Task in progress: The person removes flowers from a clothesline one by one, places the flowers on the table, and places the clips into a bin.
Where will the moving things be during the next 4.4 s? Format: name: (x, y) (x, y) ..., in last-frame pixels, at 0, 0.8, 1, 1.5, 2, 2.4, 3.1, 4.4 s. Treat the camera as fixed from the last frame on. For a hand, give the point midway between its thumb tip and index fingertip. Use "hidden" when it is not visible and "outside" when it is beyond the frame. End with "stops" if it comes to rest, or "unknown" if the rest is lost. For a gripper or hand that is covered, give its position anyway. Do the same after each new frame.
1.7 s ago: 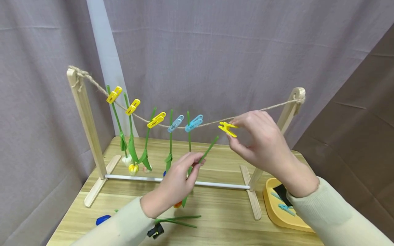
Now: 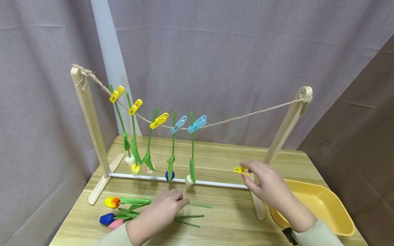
orange tulip: (147, 202) (143, 211) (143, 211) (142, 212) (144, 210) (145, 206) (146, 203) (126, 199)
yellow clothespin: (242, 171) (265, 190) (274, 194) (284, 196) (283, 195) (283, 196) (289, 199) hidden
left hand: (190, 202) (184, 216) (183, 217) (184, 214) (183, 214) (183, 214) (185, 214) (192, 192)
right hand: (248, 170) (271, 189) (278, 192) (289, 194) (288, 193) (288, 193) (286, 190) (263, 178)

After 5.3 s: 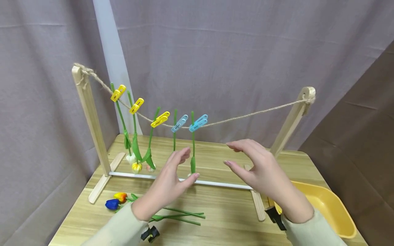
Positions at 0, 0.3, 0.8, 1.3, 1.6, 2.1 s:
white tulip: (193, 152) (193, 152) (194, 161) stops
bright blue clothespin: (198, 123) (198, 123) (198, 123) (198, 132) (198, 134) (199, 137)
left hand: (201, 160) (200, 150) (204, 151) (202, 154) stops
right hand: (233, 153) (223, 140) (212, 125) (211, 125) (209, 126) (206, 134)

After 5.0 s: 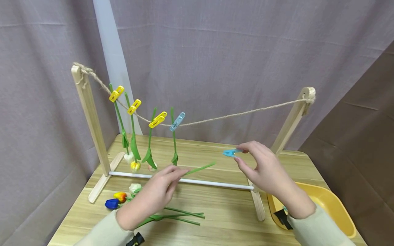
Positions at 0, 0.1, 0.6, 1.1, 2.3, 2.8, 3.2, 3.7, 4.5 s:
white tulip: (172, 177) (171, 178) (158, 183) (153, 186) (144, 203) (142, 206) (141, 205) (139, 204) (120, 202)
bright blue clothespin: (231, 152) (232, 153) (240, 156) (251, 160) (284, 193) (286, 196) (287, 197) (282, 197) hidden
left hand: (192, 174) (191, 175) (184, 178) (179, 182) (174, 204) (171, 210) (171, 209) (174, 206) (181, 187)
right hand: (242, 154) (243, 154) (251, 157) (263, 160) (292, 192) (293, 194) (293, 195) (291, 194) (261, 172)

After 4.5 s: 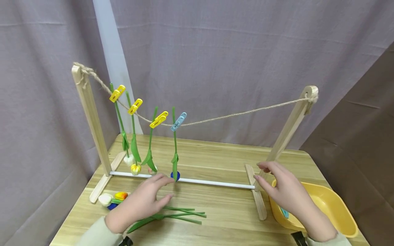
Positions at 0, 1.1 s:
left hand: (182, 187) (184, 144)
right hand: (263, 171) (198, 128)

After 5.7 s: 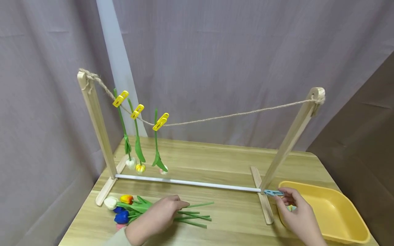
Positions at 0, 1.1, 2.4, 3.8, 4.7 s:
blue tulip: (163, 209) (155, 213) (155, 214) (154, 215) hidden
pale blue clothespin: (273, 193) (294, 203) (290, 207) hidden hidden
left hand: (190, 206) (182, 213) (182, 212) (182, 197) (168, 156)
right hand: (282, 192) (300, 202) (303, 195) (270, 187) (235, 159)

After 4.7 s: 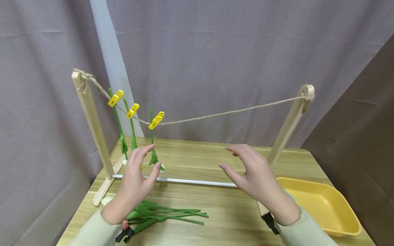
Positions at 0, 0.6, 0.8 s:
left hand: (164, 154) (158, 140) (160, 140)
right hand: (230, 156) (189, 139) (179, 134)

